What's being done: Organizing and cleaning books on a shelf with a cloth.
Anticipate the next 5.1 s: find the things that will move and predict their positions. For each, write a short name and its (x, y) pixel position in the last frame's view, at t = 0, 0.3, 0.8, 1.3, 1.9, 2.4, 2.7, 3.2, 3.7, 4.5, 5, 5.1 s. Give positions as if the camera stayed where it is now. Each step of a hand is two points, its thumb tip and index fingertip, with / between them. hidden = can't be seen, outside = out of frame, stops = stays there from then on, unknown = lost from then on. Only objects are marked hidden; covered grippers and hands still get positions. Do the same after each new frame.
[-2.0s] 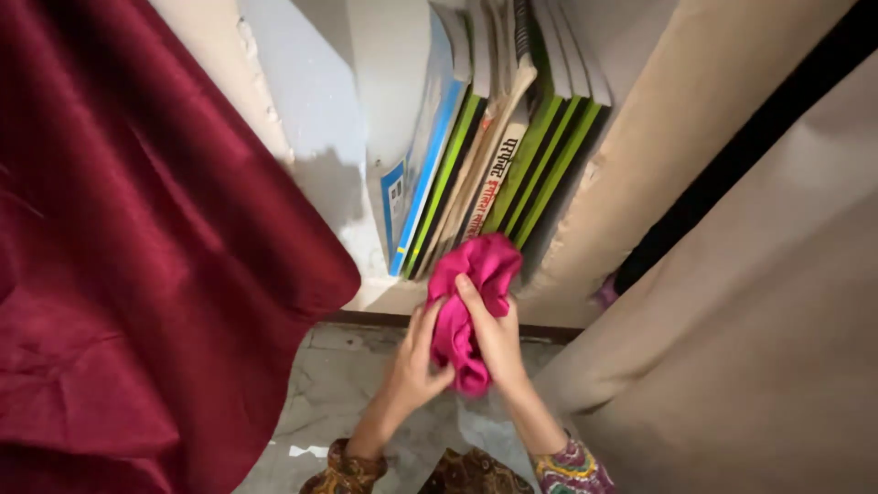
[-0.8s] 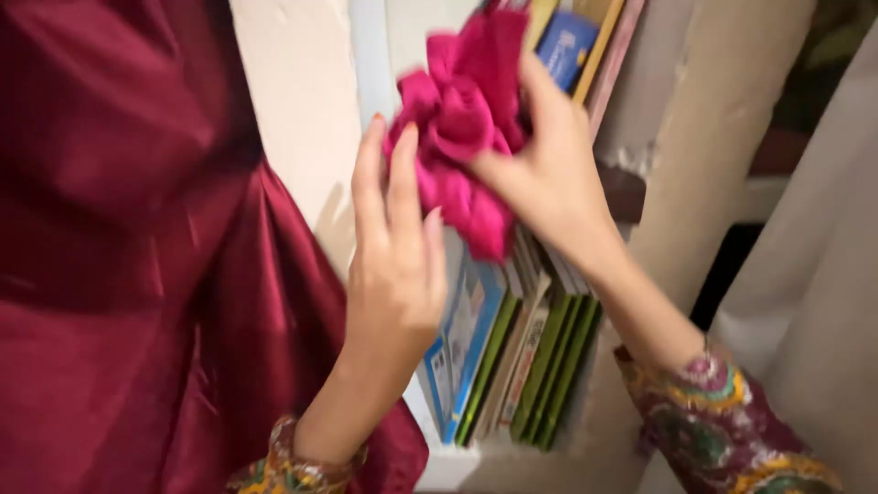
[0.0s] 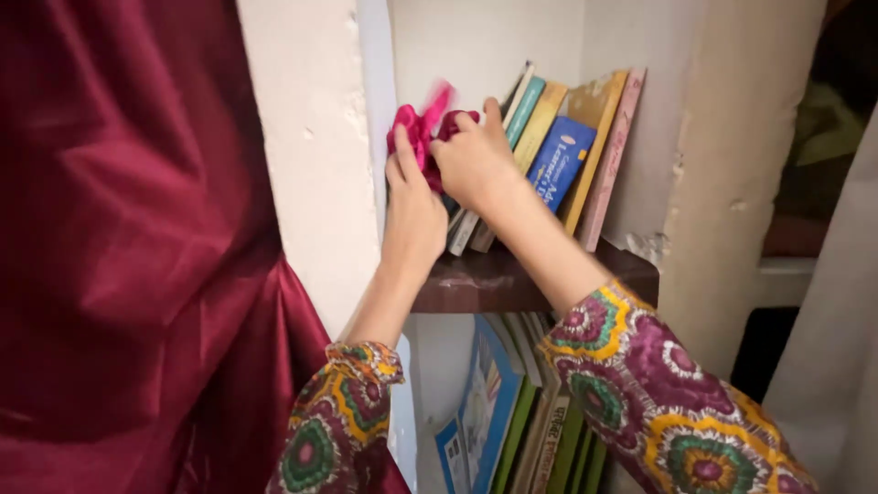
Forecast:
light blue notebook: (487, 405) (487, 405) (491, 393) (485, 379) (485, 388) (457, 404) (426, 404) (443, 420) (441, 429) (424, 420) (417, 422) (416, 422)
green notebook: (516, 432) (516, 432) (516, 432) (516, 432) (516, 432) (516, 432) (516, 432) (516, 432) (484, 412) (436, 413) (425, 416) (426, 415)
left hand: (428, 190)/(397, 132) (437, 185)/(422, 154) (495, 476)/(470, 421) (485, 459)/(452, 426) (489, 484)/(481, 450) outside/(466, 463) outside/(458, 463) outside/(450, 464) outside/(441, 460) outside outside/(434, 472) (437, 492)/(429, 465)
right hand: (449, 163)/(446, 158) (455, 202)/(445, 178) outside/(502, 471) outside/(491, 443) (464, 458)/(501, 417) (446, 483)/(477, 423) (438, 483)/(456, 427) (460, 485)/(472, 448) (484, 479)/(530, 439) (448, 473)/(464, 430) (449, 477)/(460, 423) (448, 479)/(458, 425)

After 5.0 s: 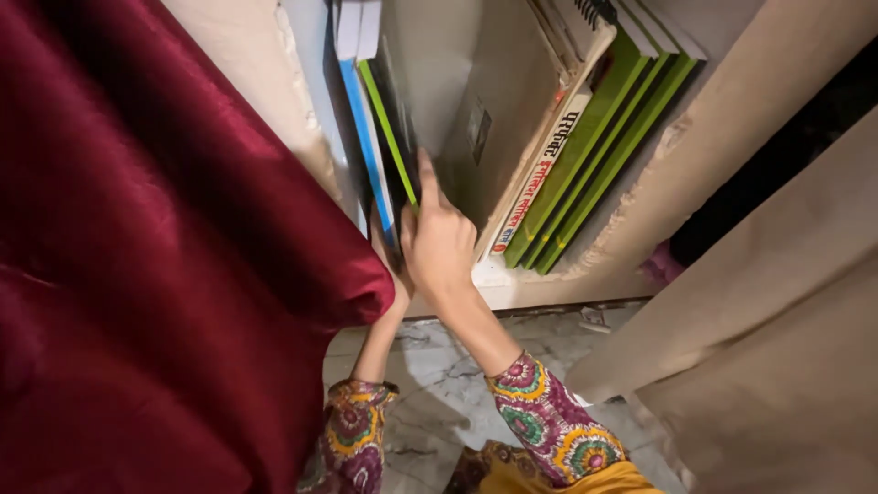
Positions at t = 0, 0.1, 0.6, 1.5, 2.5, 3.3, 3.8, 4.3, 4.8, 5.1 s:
light blue notebook: (366, 144) (365, 144) (335, 150) (365, 171) stops
green notebook: (388, 133) (388, 133) (358, 140) (349, 143) (380, 152) (390, 153) stops
brown notebook with orange patch on spine: (519, 151) (519, 151) (519, 151) (473, 145) (401, 154) (398, 147) (402, 133) (391, 137) (377, 141) (386, 137)
plain brown notebook: (534, 162) (534, 162) (534, 162) (534, 162) (534, 162) (526, 134) (446, 121) (418, 133) (426, 154) (428, 141)
white spiral sketchbook: (562, 117) (562, 117) (562, 117) (562, 117) (562, 117) (562, 117) (562, 117) (562, 117) (536, 114) (451, 115)
left hand: (389, 222)/(385, 199) (391, 219)/(380, 193) (406, 267)/(400, 248) (410, 240)/(406, 215) (410, 225)/(375, 185) (411, 209)/(376, 176) (420, 198)/(393, 154) (421, 199)/(410, 179) (436, 189)/(398, 159) (438, 183)/(402, 141)
right hand: (411, 208)/(428, 147) (409, 210)/(424, 150) (385, 215)/(397, 152) (446, 228)/(478, 183) (407, 225)/(436, 174) (483, 209)/(533, 160) (455, 212)/(470, 141) (442, 215)/(452, 156) (493, 194)/(536, 156) (471, 214)/(473, 164)

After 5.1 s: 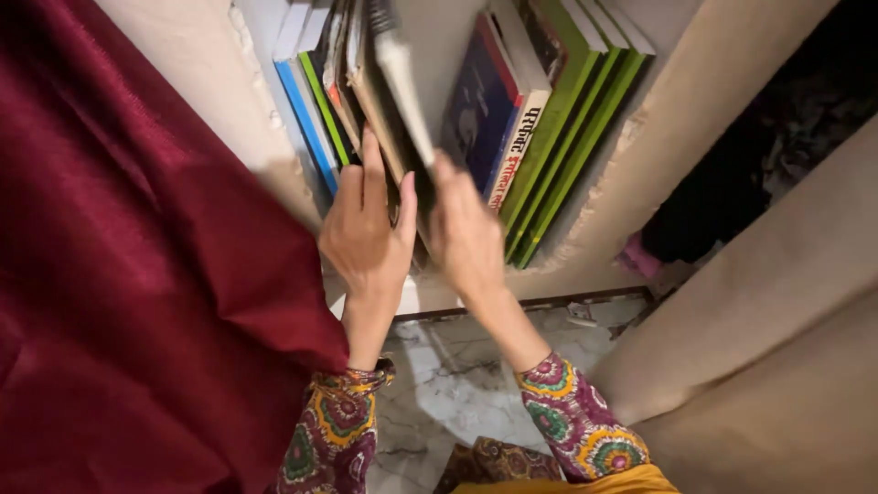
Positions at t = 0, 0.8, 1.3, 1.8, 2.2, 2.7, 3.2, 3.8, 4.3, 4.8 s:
plain brown notebook: (380, 123) (368, 132) (359, 126) stops
white spiral sketchbook: (409, 103) (396, 123) (397, 130) (388, 127) (418, 100) (396, 107) (384, 113) (363, 103) (350, 77) (343, 71)
thin dark blue book: (483, 117) (483, 117) (483, 117) (488, 113) (490, 110) (445, 126) (437, 137) (404, 129) (402, 135) (400, 135)
white book with Hindi title: (517, 151) (517, 151) (517, 151) (517, 151) (517, 151) (517, 151) (517, 151) (513, 125) (473, 126) (429, 139)
left hand: (404, 170)/(366, 129) (404, 178)/(360, 133) (438, 171)/(375, 105) (430, 193)/(376, 137) (442, 173)/(406, 118) (440, 184)/(387, 141) (429, 185)/(380, 150) (430, 189)/(430, 165) (435, 176)/(387, 130) (429, 174)/(388, 121)
right hand: (444, 204)/(443, 155) (436, 216)/(440, 162) (437, 216)/(447, 173) (462, 204)/(516, 152) (481, 204)/(509, 153) (459, 204)/(468, 206) (446, 213)/(455, 212) (475, 211)/(520, 152) (460, 172)/(496, 130) (441, 192)/(463, 158)

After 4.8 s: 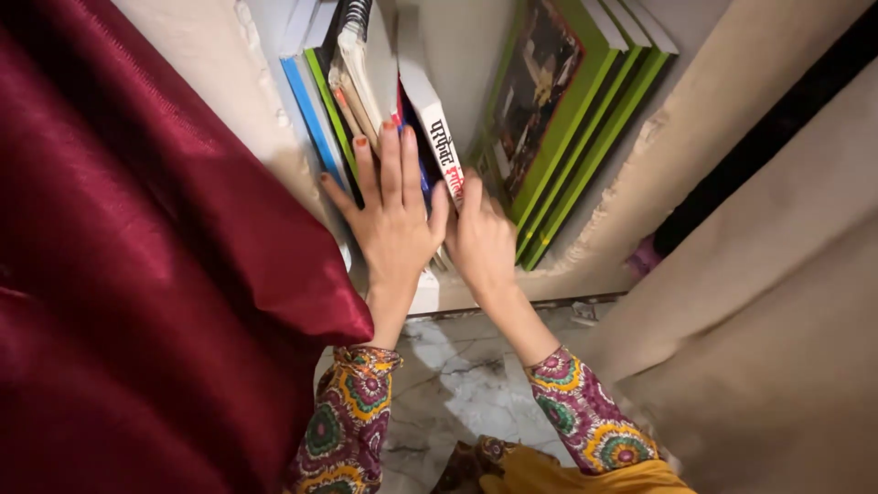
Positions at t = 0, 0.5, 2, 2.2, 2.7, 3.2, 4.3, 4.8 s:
green notebook: (329, 107) (333, 121) (498, 276) (621, 301) (633, 183) (604, 168) (526, 163) (546, 164)
white spiral sketchbook: (368, 85) (385, 146) stops
thin dark blue book: (416, 144) (433, 190) stops
white book with Hindi title: (442, 148) (427, 159) (463, 180) stops
green notebook: (598, 156) (598, 156) (598, 156) (598, 156) (598, 156) (598, 156) (598, 156) (653, 183)
left hand: (438, 182)/(403, 132) (379, 201)/(344, 165) (557, 392)/(559, 406) (605, 405)/(613, 409) (591, 373)/(597, 247) (575, 358)/(560, 246) (480, 278)/(494, 200) (540, 255)/(519, 168)
right hand: (449, 200)/(470, 168) (408, 226)/(441, 177) (591, 338)/(599, 351) (721, 363)/(709, 351) (697, 256)/(702, 250) (637, 251)/(674, 226) (498, 204)/(552, 162) (562, 252)/(601, 231)

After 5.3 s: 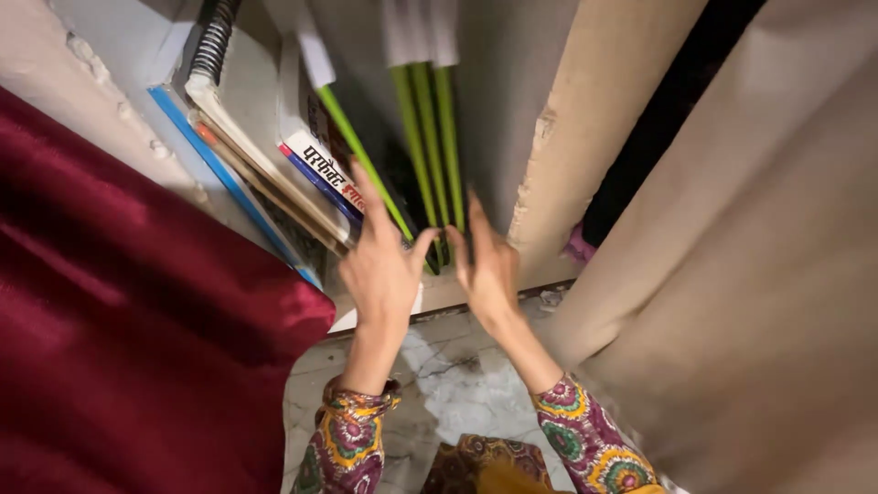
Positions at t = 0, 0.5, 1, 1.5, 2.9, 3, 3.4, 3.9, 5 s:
green notebook: (368, 162) (354, 178) (438, 151) (423, 155) (420, 130) stops
brown notebook with orange patch on spine: (261, 185) (261, 185) (261, 185) (261, 185) (261, 185) (261, 185) (261, 185) (272, 153) (298, 147)
plain brown notebook: (272, 180) (272, 180) (272, 180) (272, 180) (272, 180) (272, 180) (272, 180) (289, 148) (320, 140)
white spiral sketchbook: (261, 148) (261, 148) (261, 148) (261, 148) (261, 149) (268, 136) (316, 128) (329, 134) (363, 153)
thin dark blue book: (321, 182) (321, 182) (321, 182) (321, 182) (313, 162) (321, 162) (343, 169) (345, 164) (360, 204)
white book with Hindi title: (327, 162) (327, 162) (327, 162) (327, 162) (401, 159) (406, 158) (403, 160) (388, 163) (414, 164)
green notebook: (414, 144) (377, 175) (455, 151) (449, 130) stops
green notebook: (432, 144) (396, 175) (471, 151) (465, 131) stops
green notebook: (450, 144) (456, 154) (527, 135) (525, 140) (474, 141) stops
left hand: (437, 235)/(348, 168) (429, 210)/(318, 155) (455, 207)/(416, 113) (444, 209)/(400, 117) (335, 194)/(253, 175) (338, 194)/(274, 156) (367, 190)/(308, 135) (367, 217)/(327, 175) (341, 210)/(298, 166)
right hand: (454, 230)/(474, 188) (468, 233)/(486, 207) (495, 227)/(514, 204) (492, 226)/(517, 207) (398, 220)/(415, 233) (399, 218)/(415, 232) (399, 221)/(415, 233) (384, 226)/(402, 237) (397, 224)/(412, 233)

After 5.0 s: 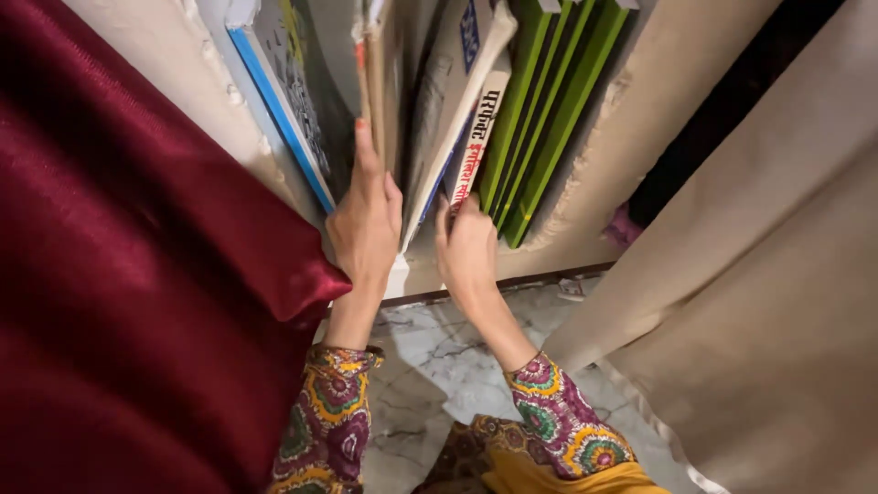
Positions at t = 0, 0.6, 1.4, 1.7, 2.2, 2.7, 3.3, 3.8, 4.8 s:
light blue notebook: (285, 117) (285, 117) (285, 117) (285, 117) (265, 115) (319, 140) (385, 136) (366, 112) (370, 110)
brown notebook with orange patch on spine: (365, 103) (395, 119) (426, 125) (415, 137) stops
plain brown notebook: (381, 99) (428, 121) (442, 125) (428, 137) stops
white book with Hindi title: (477, 137) (473, 127) (482, 125) (485, 126) (466, 137) (457, 133) (457, 133) (457, 133) (469, 122)
left hand: (389, 178)/(356, 125) (385, 180)/(343, 123) (418, 191)/(389, 139) (398, 194)/(366, 151) (355, 194)/(289, 170) (346, 184)/(325, 162) (403, 229)/(372, 167) (370, 186)/(345, 129) (380, 175)/(352, 131)
right hand: (443, 200)/(456, 212) (446, 192)/(462, 202) (432, 198)/(462, 150) (433, 198)/(465, 151) (408, 202)/(464, 156) (390, 214)/(423, 191) (371, 190)/(393, 187) (384, 177)/(403, 164) (420, 185)/(442, 130)

